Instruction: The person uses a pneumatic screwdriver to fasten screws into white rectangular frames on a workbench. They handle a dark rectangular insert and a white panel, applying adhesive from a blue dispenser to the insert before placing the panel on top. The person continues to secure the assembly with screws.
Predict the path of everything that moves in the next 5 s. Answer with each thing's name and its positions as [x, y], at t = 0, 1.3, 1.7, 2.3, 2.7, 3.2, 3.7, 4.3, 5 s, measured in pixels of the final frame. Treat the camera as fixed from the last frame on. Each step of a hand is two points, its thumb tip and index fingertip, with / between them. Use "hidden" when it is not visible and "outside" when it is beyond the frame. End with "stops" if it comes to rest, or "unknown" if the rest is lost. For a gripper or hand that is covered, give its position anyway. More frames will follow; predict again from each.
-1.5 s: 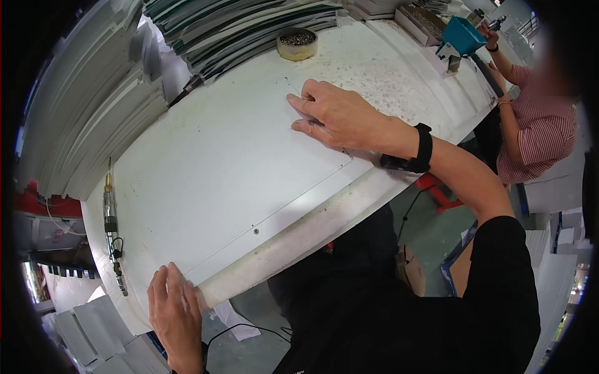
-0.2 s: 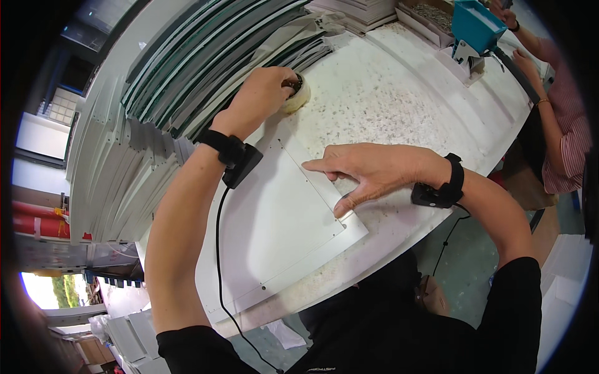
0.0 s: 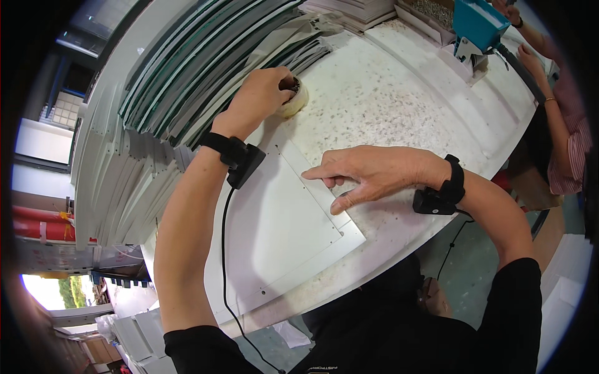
pneumatic screwdriver: [163, 265] [163, 265] [163, 265] [170, 251] [164, 266] [113, 231] [206, 154] [253, 138] [185, 253]
handful of small screws: [294, 87] [228, 225] [222, 232] stops
left hand: [285, 93]/[288, 83] [227, 229]/[229, 220] [196, 248]/[193, 236] [181, 306]/[173, 303] [158, 316]/[151, 316] unknown
right hand: [338, 216]/[308, 179] [332, 193]/[315, 178] [333, 180]/[322, 156] [167, 248]/[149, 241] [166, 274]/[141, 283] [104, 286]/[97, 270] [95, 221]/[106, 195] [140, 204]/[144, 160] [93, 298]/[93, 304]

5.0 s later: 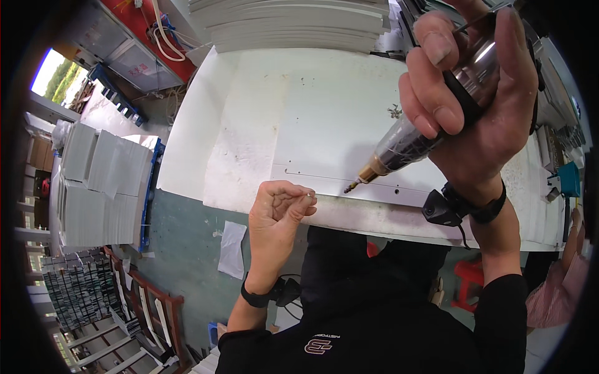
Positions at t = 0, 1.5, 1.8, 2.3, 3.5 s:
pneumatic screwdriver: [449, 98] [392, 90] [341, 95] [327, 100] [445, 52]
small metal screw: [310, 194] [311, 197] [300, 176] [300, 169] hidden
left hand: [308, 198]/[297, 189] [307, 202]/[297, 190] [294, 181]/[290, 167] [291, 176]/[288, 162] [324, 155]/[330, 144]
right hand: [516, 24]/outside outside outside/[234, 46] [194, 35]/[223, 66] unknown

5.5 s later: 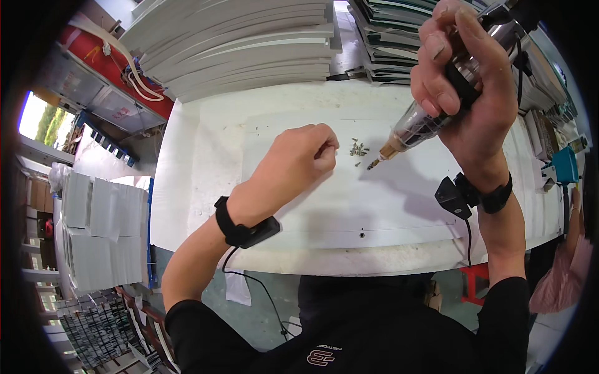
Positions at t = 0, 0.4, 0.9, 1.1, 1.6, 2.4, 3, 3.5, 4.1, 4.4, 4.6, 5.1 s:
pneumatic screwdriver: [454, 86] [350, 43] [308, 50] [307, 51] [248, 55] [244, 71] [235, 82] [410, 67] [503, 135] [516, 151] [520, 157] [529, 179]
small metal screw: hidden [297, 148] [300, 147] [299, 147] [278, 127] [266, 125] [267, 128] [273, 125] stops
left hand: [329, 151]/[326, 143] [282, 145]/[281, 143] [280, 145]/[277, 140] [280, 145]/[274, 140] [262, 130]/[259, 122] [257, 140]/[259, 121] [262, 165]/[264, 137] [319, 161]/[318, 147] [340, 153]/[340, 147] [345, 152]/[343, 141] [342, 147]/[341, 141] [416, 212]/[412, 202]
right hand: [478, 7]/[443, 15] outside outside outside outside/[223, 11] [209, 32]/[219, 47] [192, 69]/[206, 77] outside [531, 66]/[502, 72] [541, 104]/[523, 107] [542, 108]/[526, 110] [562, 145]/[549, 137]

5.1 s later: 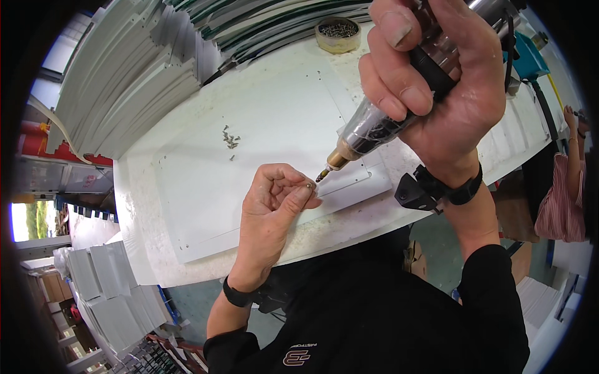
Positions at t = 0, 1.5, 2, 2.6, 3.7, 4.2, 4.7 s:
pneumatic screwdriver: [421, 79] [402, 116] [379, 121] [396, 113] [450, 91] [446, 88] [372, 12]
small metal screw: [310, 185] [350, 177] [354, 178] stops
small metal screw: hidden hidden hidden hidden [333, 173] [332, 171] [316, 108]
left hand: [305, 188]/[299, 177] [338, 183]/[344, 168] [330, 183]/[335, 165] [230, 158]/[224, 152] [320, 174]/[319, 170] [322, 172]/[321, 168] [309, 112]/[315, 112]
right hand: outside [322, 103]/[344, 125] [305, 187]/[315, 161] [448, 50]/[379, 38] [509, 25]/[470, 3] [498, 22]/[474, 4] unknown

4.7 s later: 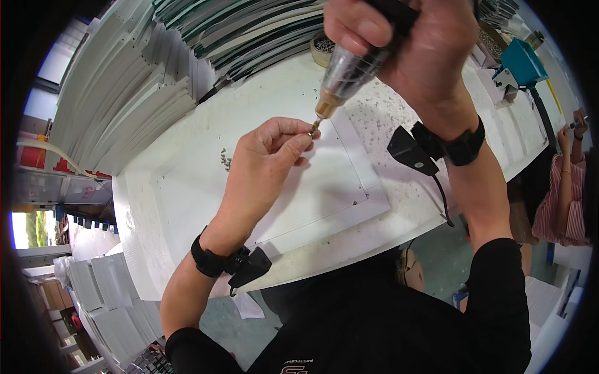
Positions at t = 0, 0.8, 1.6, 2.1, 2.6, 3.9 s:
pneumatic screwdriver: [370, 42] [303, 27] [298, 28] [304, 19] [324, 17] [460, 103]
small metal screw: [312, 134] [306, 94] stops
small metal screw: hidden hidden hidden hidden [234, 149] [341, 184]
left hand: [305, 136]/[311, 134] [300, 111]/[301, 98] [260, 132]/[263, 117] [218, 156]/[219, 152] [230, 154]/[225, 151] [337, 188]/[337, 173]

